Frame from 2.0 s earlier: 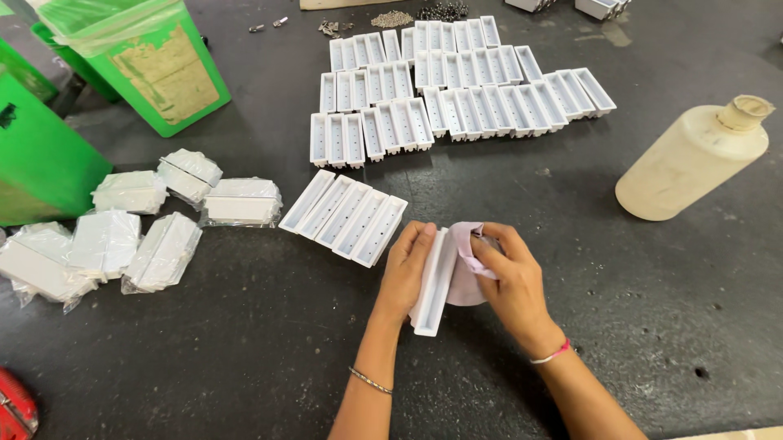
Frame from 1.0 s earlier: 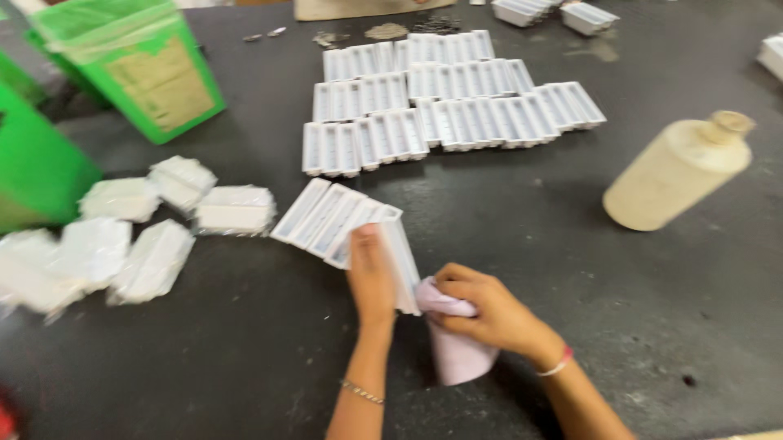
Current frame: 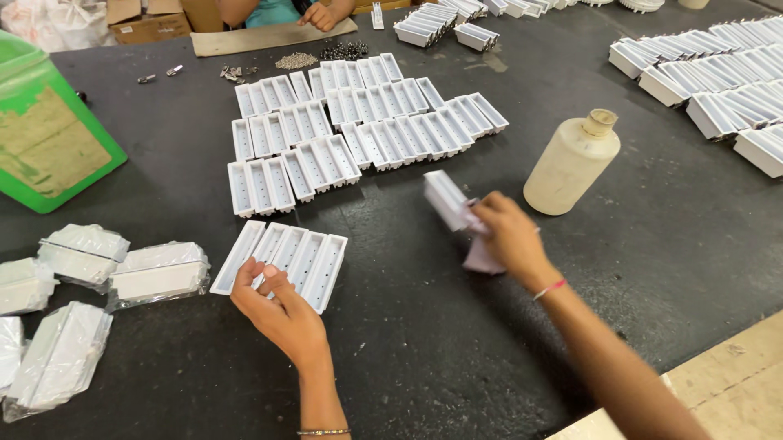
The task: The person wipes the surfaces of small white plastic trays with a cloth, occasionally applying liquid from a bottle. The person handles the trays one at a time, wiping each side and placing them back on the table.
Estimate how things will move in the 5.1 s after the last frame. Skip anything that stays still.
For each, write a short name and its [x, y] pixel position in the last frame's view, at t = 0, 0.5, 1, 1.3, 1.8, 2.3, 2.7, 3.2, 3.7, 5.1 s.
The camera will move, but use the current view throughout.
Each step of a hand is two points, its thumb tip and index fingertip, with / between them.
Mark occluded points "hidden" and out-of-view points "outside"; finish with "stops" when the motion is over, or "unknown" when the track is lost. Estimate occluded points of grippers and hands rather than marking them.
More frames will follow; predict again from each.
light purple cloth: [485, 251] [489, 212] [519, 224] [536, 228] [550, 230] [543, 233] [545, 234] [546, 224] [551, 223] [554, 224]
white plastic tray: [449, 200] [471, 166] [487, 166] stops
white plastic tray: [325, 271] [325, 271] [325, 271] [325, 271] [354, 261] [364, 263] [416, 238] [478, 189] [491, 173] [507, 169]
white plastic tray: [303, 262] [303, 262] [303, 262] [303, 262] [330, 250] [341, 251] [394, 228] [456, 187] [466, 176] [479, 177]
white plastic tray: [285, 253] [285, 253] [285, 253] [285, 253] [311, 246] [324, 250] [379, 226] [440, 189] hidden [457, 176]
left hand: [268, 270]/[253, 262] [244, 269]/[245, 261] [240, 281]/[228, 275] [323, 272]/[317, 262] [361, 271]/[346, 263] [373, 270]/[363, 266] [426, 244]/[417, 239] [488, 188]/[473, 180] [500, 166]/[480, 157] [479, 204]/[481, 164]
right hand: [477, 225]/[470, 211] [481, 186]/[476, 174] [510, 206]/[520, 195] [530, 211]/[533, 201] [546, 209]/[547, 199] [539, 213]/[538, 205] [542, 213]/[540, 204] [540, 206]/[539, 198] [549, 204]/[546, 196] [551, 201]/[549, 194]

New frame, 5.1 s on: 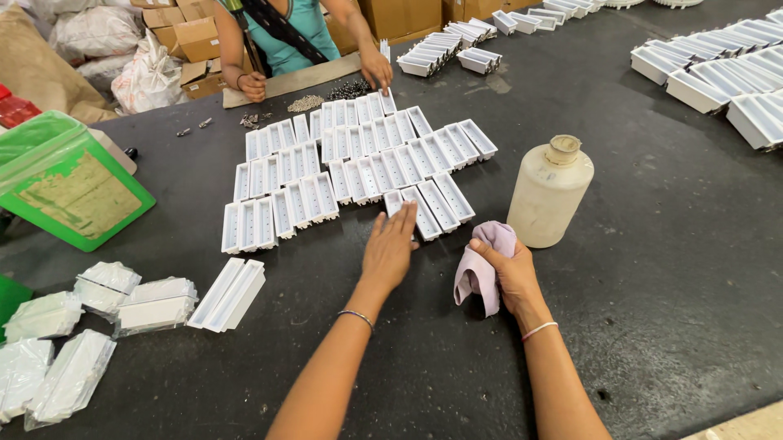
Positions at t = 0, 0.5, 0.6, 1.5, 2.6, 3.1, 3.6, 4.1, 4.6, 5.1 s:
white plastic tray: [237, 295] [237, 295] [237, 295] [258, 276] [374, 231] [384, 224] [391, 220] [391, 221] [395, 213] [395, 213]
white plastic tray: [217, 292] [217, 292] [217, 292] [229, 289] [357, 229] [368, 224] [373, 222] [374, 226] [380, 218] [373, 218]
left hand: [416, 242]/[412, 202] [439, 247]/[423, 206] [443, 243]/[432, 207] [280, 282]/[237, 250] [374, 256]/[342, 229] [392, 263]/[351, 218] [393, 253]/[375, 242] [390, 257]/[372, 253] [396, 253]/[375, 240] [299, 240]/[245, 226]

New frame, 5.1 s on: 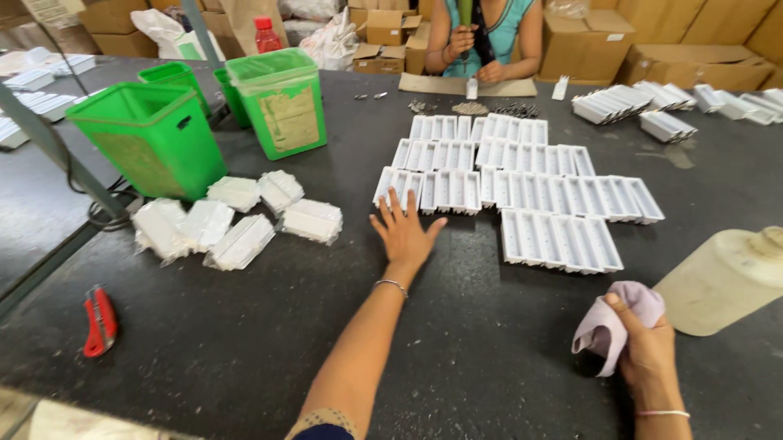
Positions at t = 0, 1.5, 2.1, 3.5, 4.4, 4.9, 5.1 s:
light purple cloth: [612, 323] [594, 328] [590, 332] [587, 331] [518, 371] [483, 375] [483, 375]
long row of white plastic trays: [427, 191] [427, 172] [426, 173] [425, 170] [416, 172] stops
left hand: [445, 220]/[408, 190] [481, 200]/[481, 176] [480, 186]/[481, 167] [478, 197]/[482, 174] [491, 219]/[483, 197] [501, 223]/[493, 203] [504, 232]/[497, 207]
right hand: [613, 298]/[618, 289] [587, 277]/[592, 272] [583, 276]/[587, 273] [580, 277]/[584, 274] [531, 311]/[523, 299] [478, 305]/[483, 292] [528, 247]/[546, 230]

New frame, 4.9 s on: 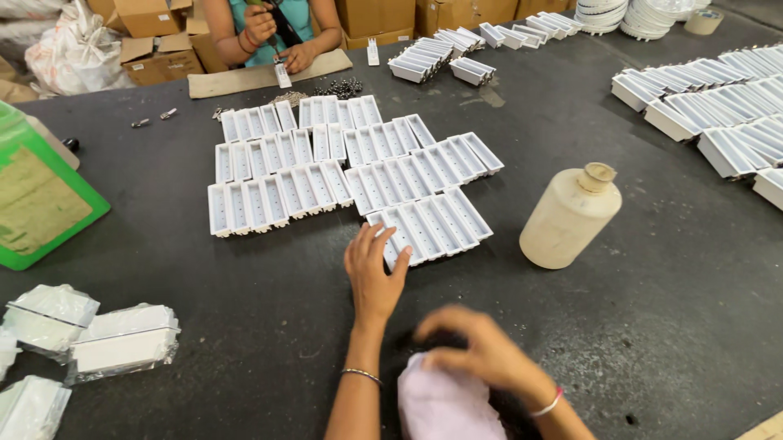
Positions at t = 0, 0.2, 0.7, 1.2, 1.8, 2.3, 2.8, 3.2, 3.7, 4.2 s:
white plastic tray: [469, 214] [469, 214] [460, 209] [463, 201] [454, 186] [453, 191] [445, 188] stops
white plastic tray: [453, 221] [453, 221] [445, 217] [447, 209] [439, 195] [436, 199] [429, 193] stops
white plastic tray: [437, 227] [437, 227] [428, 222] [430, 215] [424, 200] [417, 200] stops
white plastic tray: [421, 232] [421, 232] [411, 227] [415, 221] [408, 204] [401, 204] stops
white plastic tray: [404, 238] [404, 238] [393, 230] [397, 224] [391, 208] stops
white plastic tray: [387, 242] [387, 242] [377, 233] [381, 226] [376, 211] [369, 213] stops
short row of white plastic trays: [471, 156] [471, 156] [471, 156] [471, 156] [471, 156] [471, 156] [459, 154] [453, 147] [440, 135] [434, 132]
left hand: [409, 250]/[392, 230] [417, 258]/[397, 232] [422, 259]/[420, 238] [426, 250]/[425, 233] [416, 231]/[416, 214] [376, 245]/[355, 223] [317, 257]/[309, 242] [330, 250]/[328, 242] [334, 247]/[332, 240] [338, 248]/[337, 242]
right hand: [431, 368]/[428, 344] [451, 270]/[459, 242] [433, 258]/[426, 226] [438, 249]/[433, 220] [429, 230]/[424, 203] [429, 222]/[429, 196] [444, 163]/[453, 142] [434, 157]/[440, 142] [424, 139]/[433, 125] [448, 126]/[456, 114]

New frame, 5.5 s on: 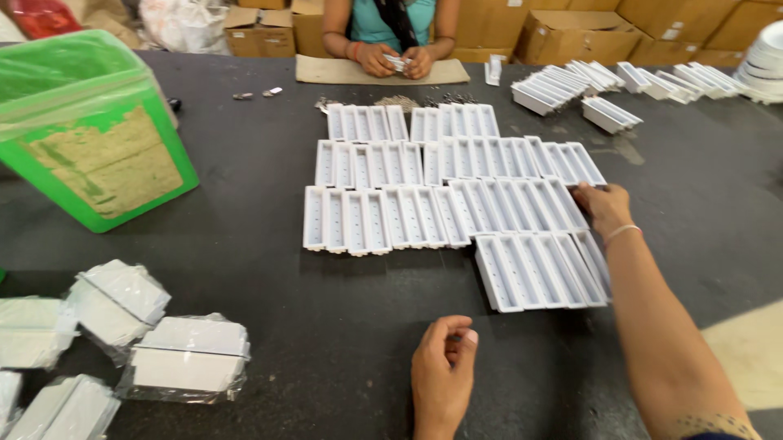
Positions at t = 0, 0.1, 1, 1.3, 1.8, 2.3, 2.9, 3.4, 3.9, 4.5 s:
white plastic tray: [595, 263] [595, 263] [595, 263] [595, 263] [595, 263] [573, 271] [600, 228] [593, 219] stops
white plastic tray: [577, 268] [577, 268] [577, 268] [577, 268] [577, 268] [556, 272] [584, 235] [575, 222] stops
left hand: [472, 334]/[466, 325] [471, 335]/[465, 325] [455, 344]/[453, 330] [455, 363]/[454, 348] [425, 361]/[428, 347] [418, 349]/[421, 337] [434, 342]/[432, 328] stops
right hand: [576, 175]/[579, 180] [595, 185]/[621, 177] outside outside [610, 378]/[610, 361] [578, 295]/[586, 294] [596, 238]/[608, 233] [617, 224]/[612, 218] [615, 250]/[609, 236] [621, 248]/[609, 229]

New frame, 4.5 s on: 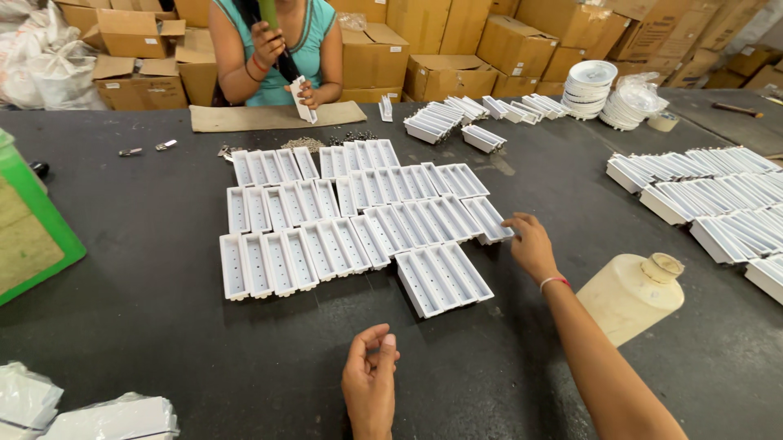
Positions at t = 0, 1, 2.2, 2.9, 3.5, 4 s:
white plastic tray: [494, 218] [482, 208] stops
white plastic tray: [469, 271] [469, 271] [521, 241] [492, 210] stops
right hand: [514, 235]/[503, 222] [483, 224]/[478, 209] [522, 260]/[537, 251] [496, 232]/[494, 216] [404, 299]/[420, 255] [410, 296]/[422, 256]

